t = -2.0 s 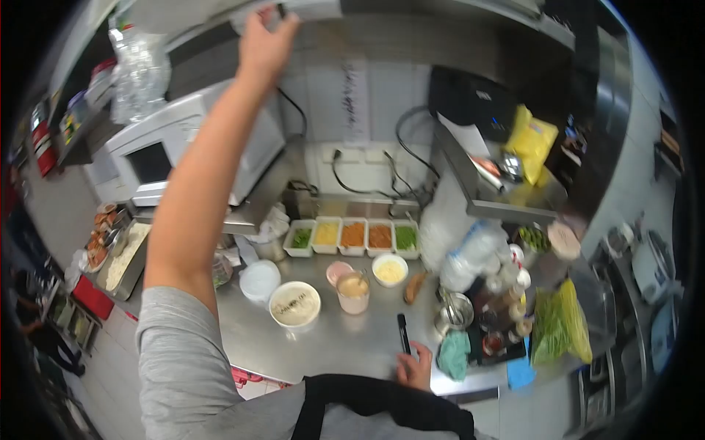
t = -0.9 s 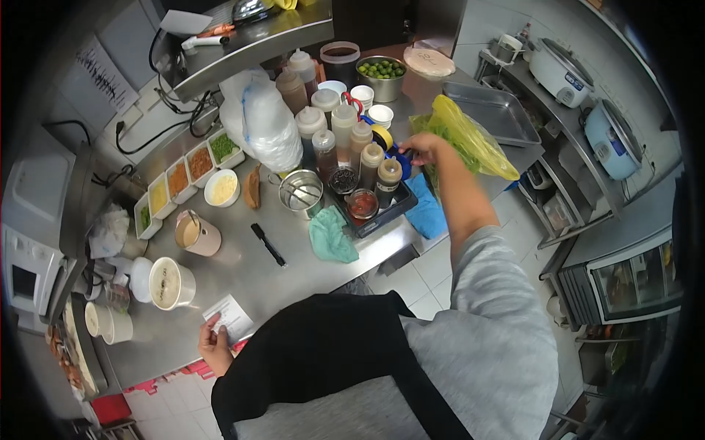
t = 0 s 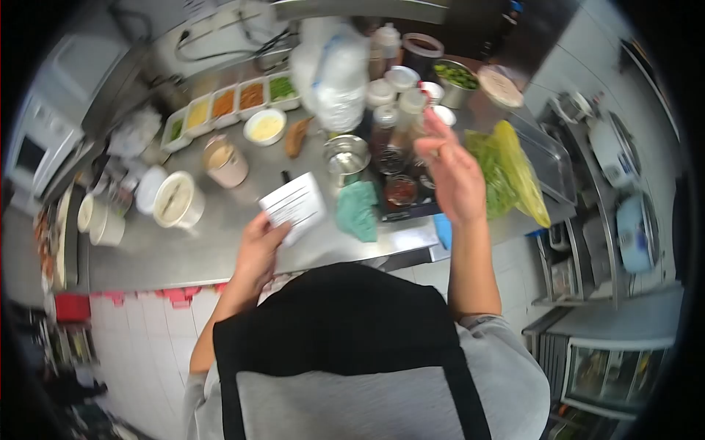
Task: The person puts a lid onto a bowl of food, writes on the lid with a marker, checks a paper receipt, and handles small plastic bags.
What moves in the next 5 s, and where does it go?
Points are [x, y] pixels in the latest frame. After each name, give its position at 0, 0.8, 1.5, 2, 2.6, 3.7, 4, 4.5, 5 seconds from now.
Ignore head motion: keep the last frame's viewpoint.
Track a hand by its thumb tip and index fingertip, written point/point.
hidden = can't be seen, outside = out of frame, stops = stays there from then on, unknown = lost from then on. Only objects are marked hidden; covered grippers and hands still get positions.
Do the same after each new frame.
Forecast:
white paper receipt: [294, 206] [192, 216] [188, 210] stops
small clear plastic bag: hidden hidden hidden hidden hidden [234, 165] [291, 261] [436, 194] [483, 191]
left hand: [288, 224]/[289, 205] [172, 235]/[165, 218] [183, 217]/[164, 190] [280, 245]/[263, 218] [322, 198]/[291, 164] [240, 213]/[218, 198] [268, 230]/[251, 217] [407, 184]/[374, 163] [445, 206]/[437, 183]
right hand: [445, 150]/[424, 144] [184, 220]/[183, 186] [194, 184]/[189, 137] [519, 26]/[518, 18] [367, 33]/[368, 34] [330, 102]/[285, 79] [289, 215]/[292, 181] [477, 213]/[454, 167] [513, 193]/[507, 179]

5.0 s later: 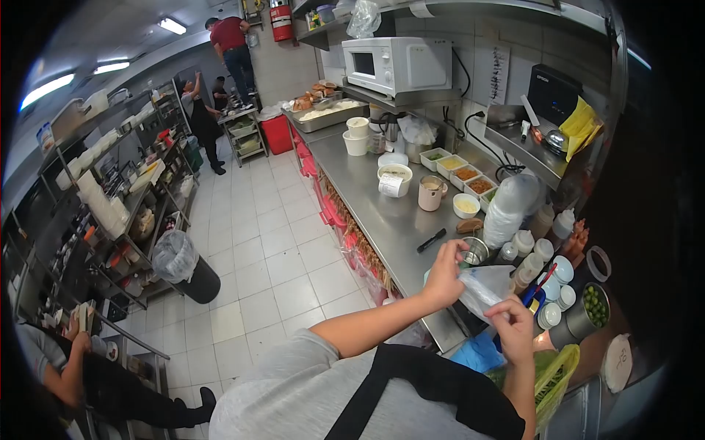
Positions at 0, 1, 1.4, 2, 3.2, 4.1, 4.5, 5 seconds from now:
small clear plastic bag: [485, 289] [465, 326] [443, 313] [449, 314] [426, 293] [429, 323] [383, 335] [392, 341]
left hand: [462, 279]/[468, 253] [446, 313]/[466, 302] [428, 304]/[444, 298] [436, 301]/[446, 303] [403, 289]/[413, 266] [421, 358]/[442, 335] [367, 333]/[366, 313] [392, 360]/[400, 318]
right hand: [499, 312]/[501, 291] [585, 280]/[584, 271] [605, 308]/[604, 305] [596, 312]/[597, 306] [600, 291]/[602, 289] [440, 329]/[428, 324] [383, 350]/[384, 340] [399, 346]/[395, 339]

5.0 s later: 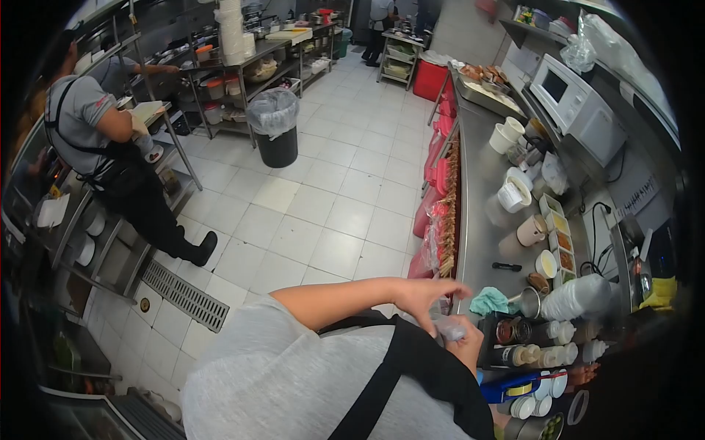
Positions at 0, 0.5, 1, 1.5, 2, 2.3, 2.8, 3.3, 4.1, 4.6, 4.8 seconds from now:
small clear plastic bag: [446, 321] [480, 323] [467, 323] [462, 326] [450, 312] [443, 300] [437, 315] [457, 305] [447, 314] [442, 317] [442, 321]
small green limes: hidden hidden hidden hidden hidden hidden hidden [452, 313] [439, 324] stops
left hand: [438, 337]/[472, 307] [441, 328]/[449, 322] [437, 314]/[447, 312] [429, 329]/[437, 326] [425, 310]/[431, 305] [414, 297]/[418, 293] [413, 302]/[403, 297] [471, 300]/[468, 298] [440, 312]/[445, 308] [442, 304]/[447, 310] [447, 304]/[450, 309]
right hand: [443, 329]/[446, 321] [495, 328]/[506, 320] [495, 323]/[503, 324] [465, 328]/[474, 322] [507, 340]/[514, 341] [513, 343]/[517, 337] [459, 326]/[455, 338] [480, 309]/[475, 307] [457, 319]/[468, 313] [454, 318]/[460, 313] [454, 320]/[460, 313]

